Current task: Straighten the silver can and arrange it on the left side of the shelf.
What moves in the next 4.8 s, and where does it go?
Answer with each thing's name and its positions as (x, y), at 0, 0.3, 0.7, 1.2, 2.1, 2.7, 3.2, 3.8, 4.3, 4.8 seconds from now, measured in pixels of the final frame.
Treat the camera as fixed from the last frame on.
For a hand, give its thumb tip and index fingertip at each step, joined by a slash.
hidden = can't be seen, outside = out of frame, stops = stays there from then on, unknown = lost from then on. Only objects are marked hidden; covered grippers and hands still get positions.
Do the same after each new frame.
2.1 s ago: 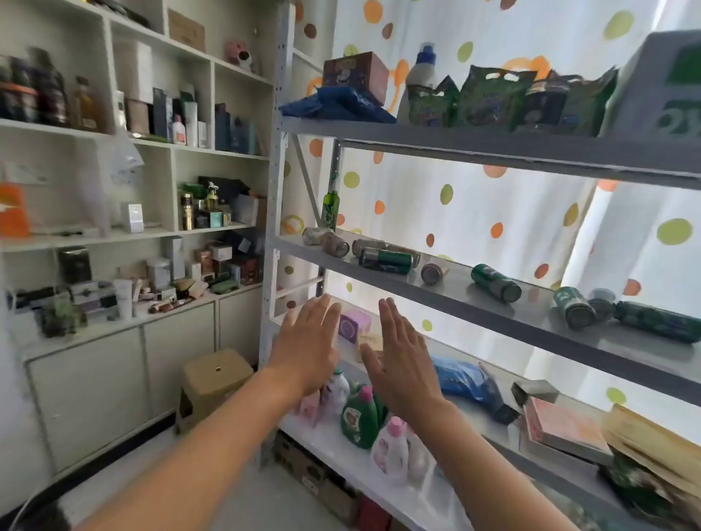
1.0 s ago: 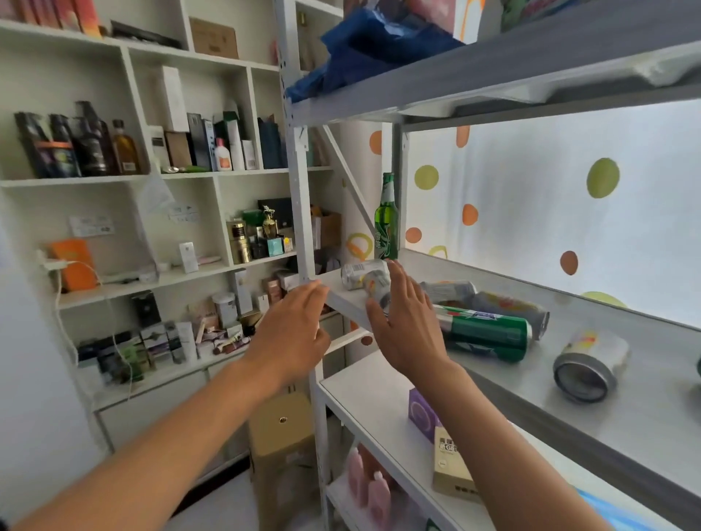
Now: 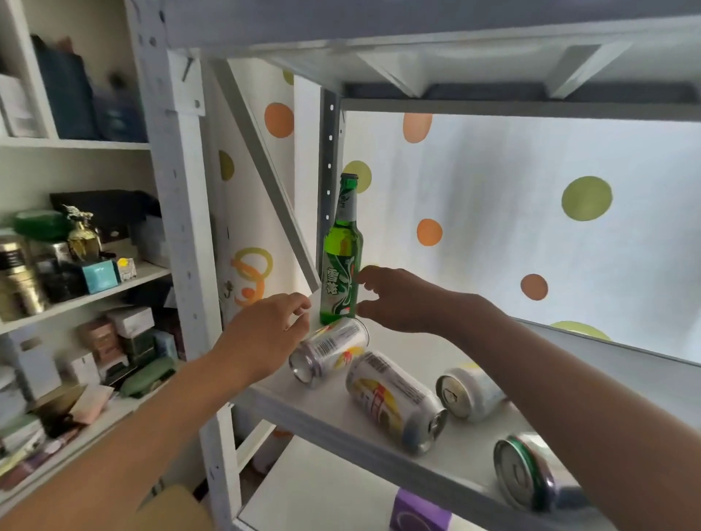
silver beer can with yellow label: (330, 349) (330, 349) (339, 344) (322, 330) (331, 276) (296, 307) (295, 327) (302, 319) stops
left hand: (308, 307)/(311, 307) (335, 325)/(327, 322) (339, 375)/(315, 330) (328, 358)/(299, 332) (344, 312)/(330, 284) (272, 329)/(264, 292) (244, 346)/(253, 310) (315, 354)/(325, 315) (371, 399)/(406, 341) (383, 408)/(421, 351)
right hand: (354, 305)/(353, 286) (360, 297)/(362, 291) (363, 308)/(370, 304) (372, 300)/(377, 293) (322, 235)/(332, 242) (273, 281)/(312, 281) (278, 304)/(311, 304) (354, 308)/(369, 292) (427, 360)/(425, 324) (435, 369)/(429, 335)

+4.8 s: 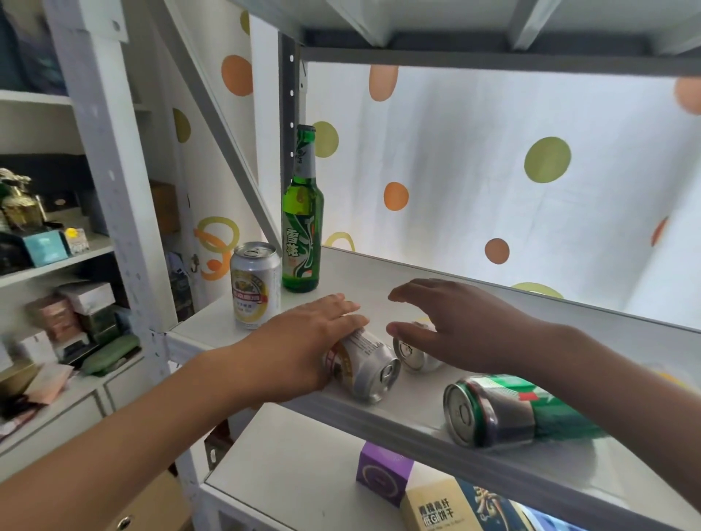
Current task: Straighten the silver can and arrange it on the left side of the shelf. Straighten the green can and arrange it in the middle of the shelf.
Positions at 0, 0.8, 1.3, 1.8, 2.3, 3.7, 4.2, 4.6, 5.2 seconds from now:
silver beer can with yellow label: (359, 360) (344, 302) (324, 296) (305, 282) (299, 289) (309, 303) stops
silver beer can with yellow label: (417, 350) (417, 350) (417, 350) (417, 350) (417, 350) (417, 350) (444, 335) (453, 284) (432, 316)
left hand: (339, 363)/(377, 307) (359, 335)/(332, 282) (339, 313)/(318, 283) (319, 300)/(302, 270) (272, 338)/(247, 261) (433, 328)/(431, 289) (456, 372)/(425, 303) (465, 299)/(432, 255) (456, 307)/(425, 285)
right hand: (388, 320)/(385, 291) (381, 236)/(361, 251) (323, 276)/(326, 239) (295, 271)/(298, 231) (289, 278)/(291, 235) (463, 307)/(463, 241) (489, 315)/(488, 261) (487, 304)/(486, 256) (496, 309)/(490, 276)

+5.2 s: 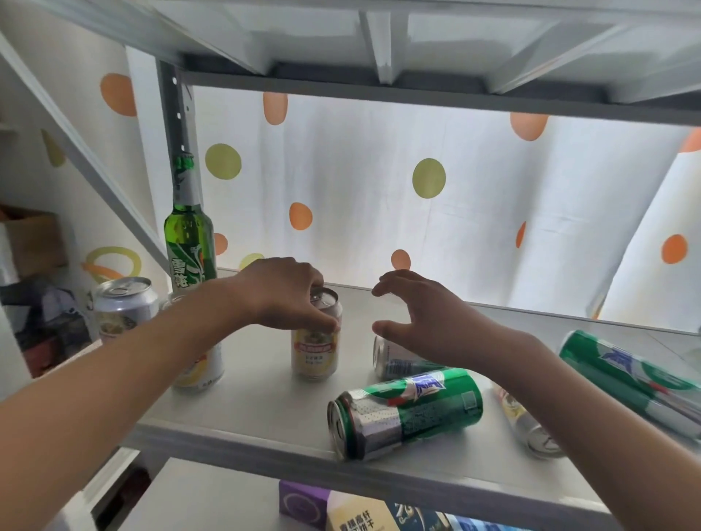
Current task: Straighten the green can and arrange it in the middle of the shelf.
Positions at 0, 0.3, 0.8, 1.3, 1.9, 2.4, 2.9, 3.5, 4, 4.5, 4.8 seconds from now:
silver beer can with yellow label: (315, 335) (323, 334) (333, 334) stops
silver beer can with yellow label: (405, 360) (405, 360) (405, 360) (405, 360) (405, 360) (406, 346) (419, 313) (415, 321) (410, 338) (427, 344) (427, 344)
tall green beer can: (405, 412) (405, 412) (405, 412) (405, 412) (405, 412) (405, 412) (405, 412) (405, 412) (405, 412) (399, 402) (393, 402)
left hand: (338, 323)/(312, 304) (343, 326)/(321, 302) (406, 284)/(395, 276) (418, 308)/(424, 306) (427, 343)/(430, 342) (403, 350)/(406, 344) (406, 380)/(393, 333) (391, 390)/(377, 352) (403, 433)/(371, 355) (406, 461)/(352, 349) (393, 453)/(351, 352)
right hand: (372, 321)/(369, 290) (388, 321)/(384, 290) (424, 302)/(419, 280) (458, 332)/(442, 321) (443, 337)/(437, 337) (432, 357)/(430, 358) (438, 313)/(427, 297) (421, 319)/(389, 291) (413, 336)/(374, 306) (442, 307)/(458, 306) (461, 413)/(433, 353)

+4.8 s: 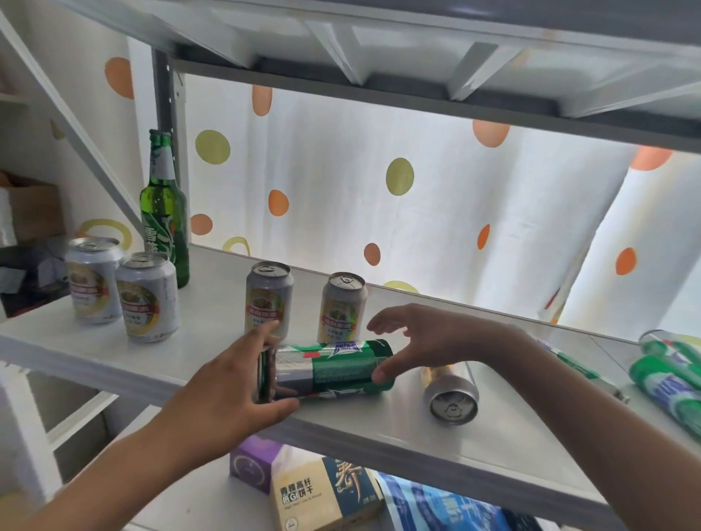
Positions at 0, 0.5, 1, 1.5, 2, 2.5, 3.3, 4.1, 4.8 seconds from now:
tall green beer can: (326, 370) (326, 368) (337, 361) (395, 326) (416, 323) (416, 324) (421, 319) stops
silver beer can with yellow label: (449, 389) (449, 389) (449, 389) (449, 389) (449, 389) (449, 389) (449, 389) (493, 339) (475, 367)
left hand: (303, 402)/(282, 315) (300, 407)/(283, 325) (319, 406)/(301, 336) (407, 317)/(388, 269) (447, 298)/(424, 268) (449, 304)/(423, 272) (419, 352)/(429, 304) (414, 356)/(437, 316) (410, 363)/(429, 325)
right hand: (372, 376)/(365, 329) (369, 398)/(354, 350) (395, 381)/(389, 316) (477, 337)/(482, 321) (501, 353)/(487, 351) (447, 327)/(462, 347) (423, 396)/(475, 356) (490, 325)/(512, 305) (445, 323)/(501, 335)

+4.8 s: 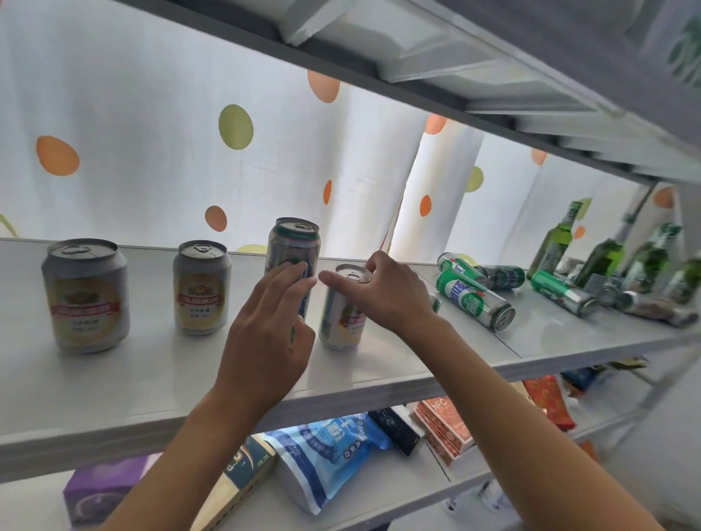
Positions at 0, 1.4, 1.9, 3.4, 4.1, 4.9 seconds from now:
tall green beer can: hidden (421, 290) (438, 282) (410, 277) stops
tall green beer can: (475, 300) (475, 300) (475, 300) (475, 300) (475, 300) (488, 282)
left hand: (295, 319)/(307, 279) (407, 317)/(412, 281) (410, 316)/(416, 277) (440, 325)/(453, 299) (466, 308)/(479, 282) (456, 307)/(469, 282)
right hand: (321, 274)/(362, 276) (422, 313)/(424, 286) (441, 282)/(439, 269) (458, 228)/(455, 233) (510, 287)/(516, 292) (497, 283)/(506, 270)

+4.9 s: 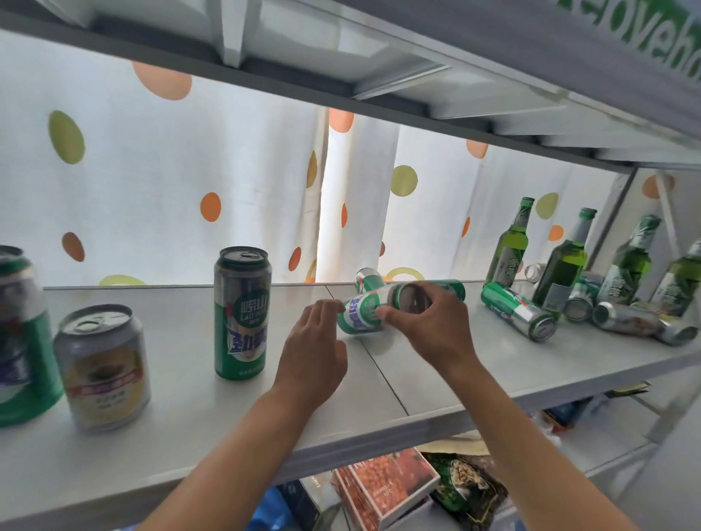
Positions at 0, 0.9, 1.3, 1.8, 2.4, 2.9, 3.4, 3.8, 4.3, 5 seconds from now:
tall green beer can: (379, 308) (352, 310) stops
tall green beer can: (370, 281) (370, 281) (370, 281) (370, 281) (370, 281) (370, 281) (407, 287) (418, 277) (451, 264) (469, 271)
left hand: (330, 346)/(341, 311) (316, 322)/(328, 310) (317, 327)/(330, 300) (342, 333)/(357, 290) (431, 328)/(441, 298) (404, 328)/(400, 287) (394, 329)/(388, 295) (394, 324)/(391, 302) (394, 328)/(398, 309) (395, 330)/(396, 305)
right hand: (378, 311)/(397, 292) (332, 266)/(370, 246) (354, 283)/(359, 259) (429, 294)/(427, 300) (430, 262)/(425, 268) (386, 251)/(387, 251) (358, 276)/(365, 284) (364, 261)/(369, 265) (371, 238)/(386, 231) (386, 233)/(396, 235)

